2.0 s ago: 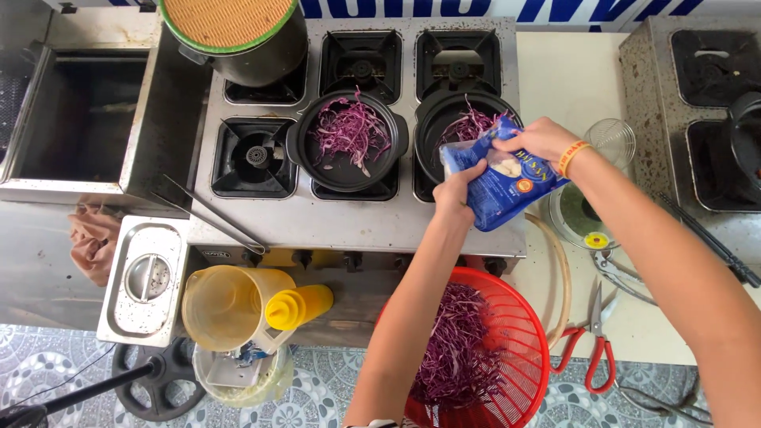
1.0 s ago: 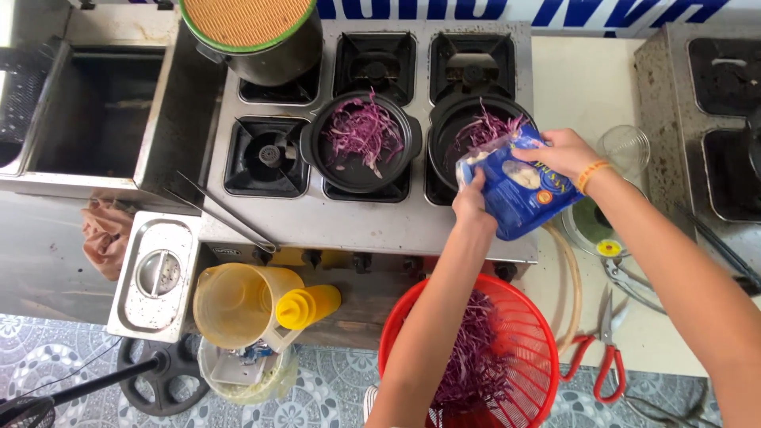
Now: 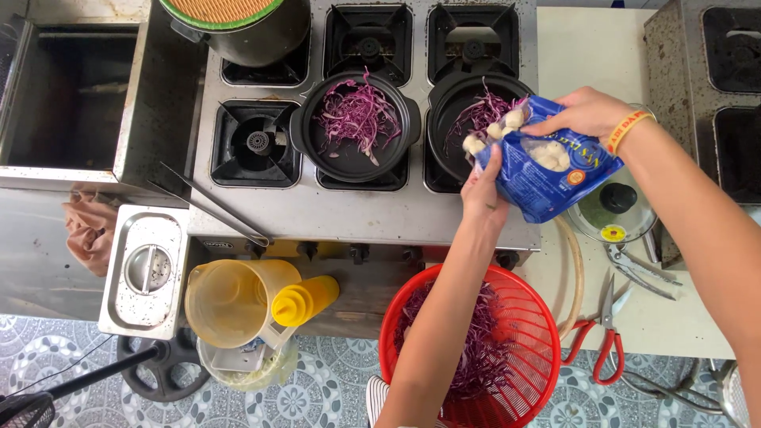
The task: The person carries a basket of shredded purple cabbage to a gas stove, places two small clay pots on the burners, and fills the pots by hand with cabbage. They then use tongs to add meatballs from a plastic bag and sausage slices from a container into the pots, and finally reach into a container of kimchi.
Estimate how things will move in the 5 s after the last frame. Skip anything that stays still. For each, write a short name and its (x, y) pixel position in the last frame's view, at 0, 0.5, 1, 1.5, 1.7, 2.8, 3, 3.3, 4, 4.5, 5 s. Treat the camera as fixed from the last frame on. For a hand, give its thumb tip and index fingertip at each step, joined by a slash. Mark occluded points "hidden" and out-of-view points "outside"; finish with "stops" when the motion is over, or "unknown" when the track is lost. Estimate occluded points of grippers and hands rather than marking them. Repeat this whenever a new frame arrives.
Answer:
blue plastic meatball bag: (547, 160) (551, 159) (545, 212) (470, 306) (451, 311) (461, 309) (464, 305) (471, 297) (480, 295) (488, 312) (483, 302)
long steel tongs: (214, 208) (214, 208) (214, 208) (214, 208) (214, 208) (214, 208) (214, 208) (214, 208) (214, 208) (227, 200) (522, 144)
cluster of white meatballs: (493, 131) (473, 137) stops
left hand: (494, 150)/(498, 145) (504, 147)/(505, 143) (512, 206)/(517, 189) (448, 301)/(453, 292) (430, 307)/(436, 299) (438, 310)/(443, 302) (441, 307)/(446, 298) (447, 299)/(450, 289) (469, 294)/(467, 280) (485, 309)/(479, 292) (465, 300)/(465, 289)
right hand: (527, 134)/(528, 130) (532, 130)/(534, 129) (561, 198)/(554, 187) (625, 250)/(631, 251) (672, 243)/(680, 235) (640, 215)/(645, 197) (635, 219)/(647, 208) (578, 293)/(603, 287) (330, 218)/(314, 221) (268, 213)/(260, 198) (544, 180)/(553, 152)

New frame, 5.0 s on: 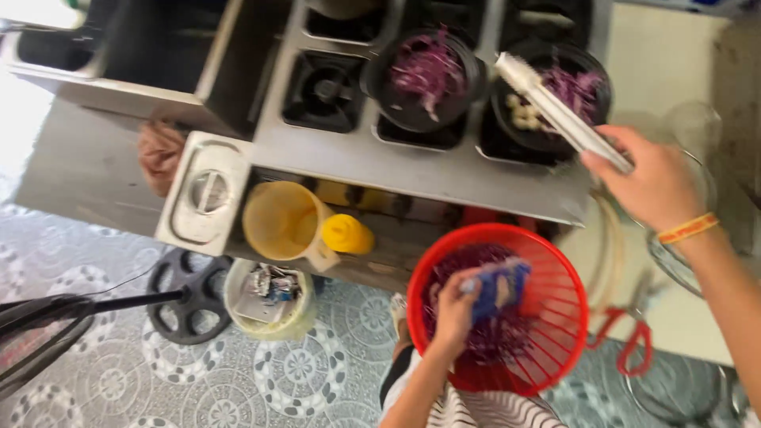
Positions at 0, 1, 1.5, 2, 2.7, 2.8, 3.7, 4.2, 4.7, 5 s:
blue plastic meatball bag: (497, 289) (511, 292) (520, 304) (526, 320) (499, 257) (507, 256) (498, 264) (495, 276) (495, 295) (496, 293)
long steel tongs: (564, 114) (587, 138) (599, 137) (498, 86) (666, 238) (666, 244) (612, 305) (614, 313) (608, 323) (592, 320)
single white meatball: hidden hidden (553, 103) (448, 62) (416, 91) stops
small bunch of white meatballs: hidden hidden hidden hidden hidden hidden (474, 275) (464, 284) (464, 296) (449, 288)
left hand: (479, 284)/(480, 273) (493, 327)/(488, 278) (482, 326)/(497, 291) (485, 336)/(499, 304) (488, 293)/(475, 246) (489, 292)/(480, 245) (468, 285)/(463, 263) (452, 283)/(449, 265) (456, 291)/(455, 274) (455, 289)/(452, 272)
right hand: (581, 158)/(592, 132) (607, 170)/(616, 148) (616, 167)/(623, 145) (525, 117)/(529, 89) (733, 234)/(723, 202) (737, 245)/(722, 215) (743, 353)/(703, 305) (753, 353)/(710, 312) (715, 362)/(654, 313) (699, 357)/(656, 306)

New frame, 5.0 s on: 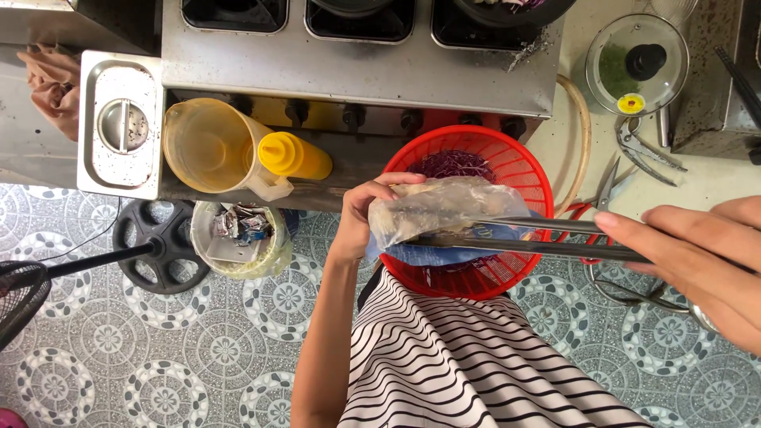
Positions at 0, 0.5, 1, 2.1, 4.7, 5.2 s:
blue plastic meatball bag: (447, 222) (447, 215) (427, 191) (433, 205) outside outside
long steel tongs: (541, 238) (540, 228) (537, 208) (553, 127) hidden hidden
red basket of purple cabbage: (466, 212) (466, 212) (466, 212) (466, 212) outside outside
small bunch of white meatballs: (402, 224) (400, 221) (419, 193) outside hidden hidden
left hand: (404, 223)/(399, 204) (404, 221)/(395, 201) (388, 211)/(383, 188) (418, 239)/(415, 203) outside outside
right hand: (648, 264)/(608, 216) (619, 261)/(585, 211) (661, 235)/(642, 194) (595, 161)/(583, 163) unknown

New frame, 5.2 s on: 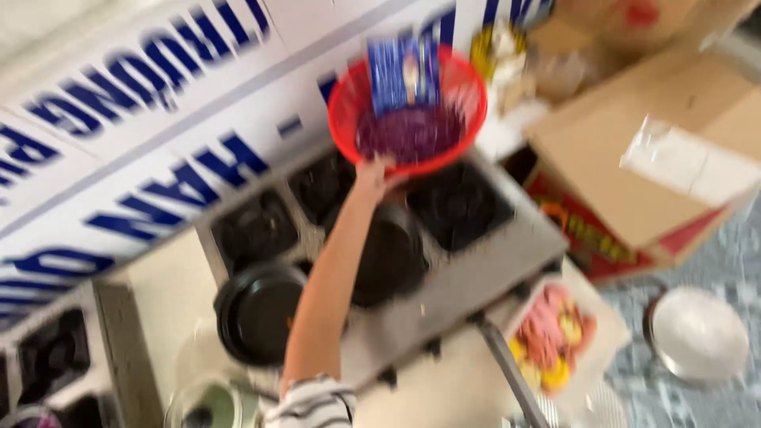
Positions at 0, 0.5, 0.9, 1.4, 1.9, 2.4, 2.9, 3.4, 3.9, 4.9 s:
long steel tongs: hidden (500, 391) (480, 407) outside outside outside outside outside outside (124, 408)
plastic tub of sausage and corn: (561, 335) (561, 335) (561, 335) (513, 348) outside outside outside outside outside outside
yellow corn slice: (526, 371) (526, 371) (526, 371) (464, 377) outside outside outside outside outside (70, 354)
yellow corn slice: hidden (560, 391) (526, 399) (484, 408) outside outside outside outside outside hidden
left hand: (393, 160)/(384, 143) (508, 217)/(507, 222) (534, 379)/(515, 369) (475, 417)/(471, 407) outside outside outside outside outside outside

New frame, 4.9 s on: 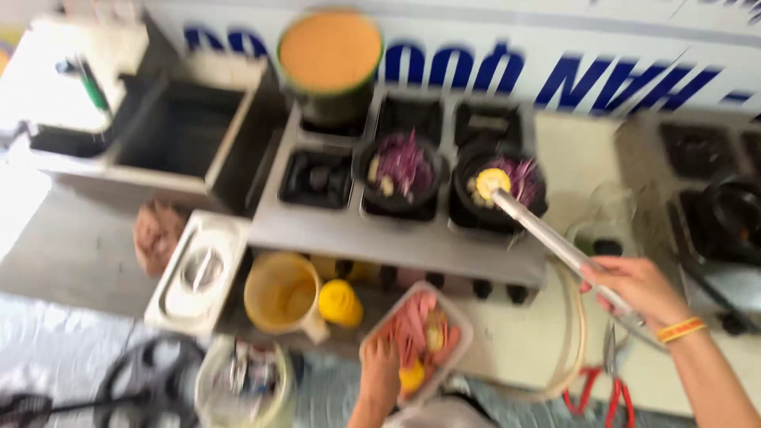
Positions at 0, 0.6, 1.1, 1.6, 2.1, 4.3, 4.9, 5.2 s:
long steel tongs: (568, 256) (536, 217) (553, 304) (544, 369) (590, 362) (630, 250) (354, 218) (343, 199)
plastic tub of sausage and corn: (419, 342) (423, 336) (436, 317) (436, 317) (436, 317) hidden hidden hidden
rectangular steel lid: (197, 271) (197, 271) (197, 271) (197, 271) (197, 271) (197, 271) (268, 205) (279, 209)
yellow corn slice: (492, 183) (493, 162) (489, 145) (486, 128) stops
yellow corn slice: hidden hidden (437, 290) (448, 120) stops
left hand: (392, 363)/(395, 341) (393, 354)/(393, 346) (425, 299)/(420, 287) (401, 203)/(390, 171) (399, 352)/(380, 335) (391, 388)/(384, 381) (274, 213)/(264, 205) (281, 217)/(272, 207)
right hand: (587, 272)/(580, 275) (554, 239)/(556, 247) (583, 337)/(579, 334) (566, 393)/(554, 399) (605, 385)/(590, 398) (644, 273)/(635, 265) (367, 243)/(365, 237) (353, 220)/(354, 200)

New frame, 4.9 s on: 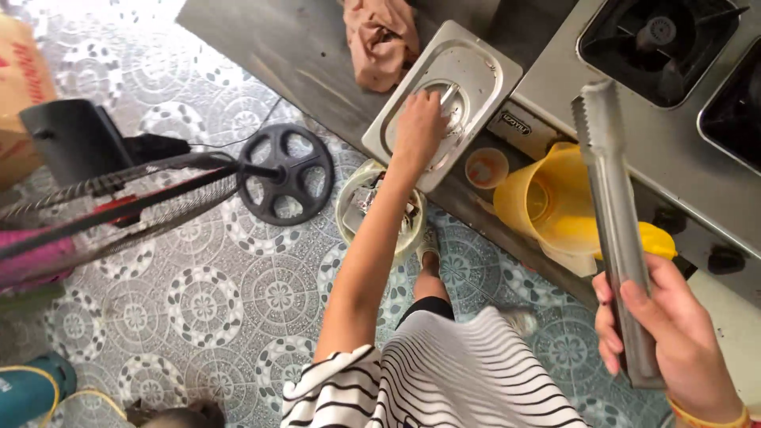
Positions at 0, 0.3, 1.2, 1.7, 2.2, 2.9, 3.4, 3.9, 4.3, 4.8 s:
long steel tongs: (618, 232) (620, 196) (470, 122) (470, 108) (521, 114) (625, 117) outside outside (693, 106) (495, 92)
rectangular steel lid: (442, 105) (444, 100) (319, 129) (305, 141) (296, 146) (333, 145) (317, 170) (321, 160) (335, 156) (290, 198)
piece of kimchi: hidden hidden hidden (431, 94) (422, 85) (527, 35) outside (741, 123) hidden hidden
left hand: (442, 117)/(435, 101) (438, 120)/(433, 101) (335, 164)/(325, 160) (333, 173)/(323, 169) (330, 174)/(322, 172) (338, 175)/(331, 171) (316, 198)/(306, 192) (309, 196)/(304, 191) (341, 187)/(335, 185) (317, 225)/(312, 224)
right hand: (635, 289)/(614, 262) (637, 250)/(633, 205) (495, 145)/(501, 134) (495, 126)/(494, 116) (534, 126)/(525, 115) (633, 142)/(625, 114) outside outside (704, 155)/(735, 128) (519, 112)/(526, 91)

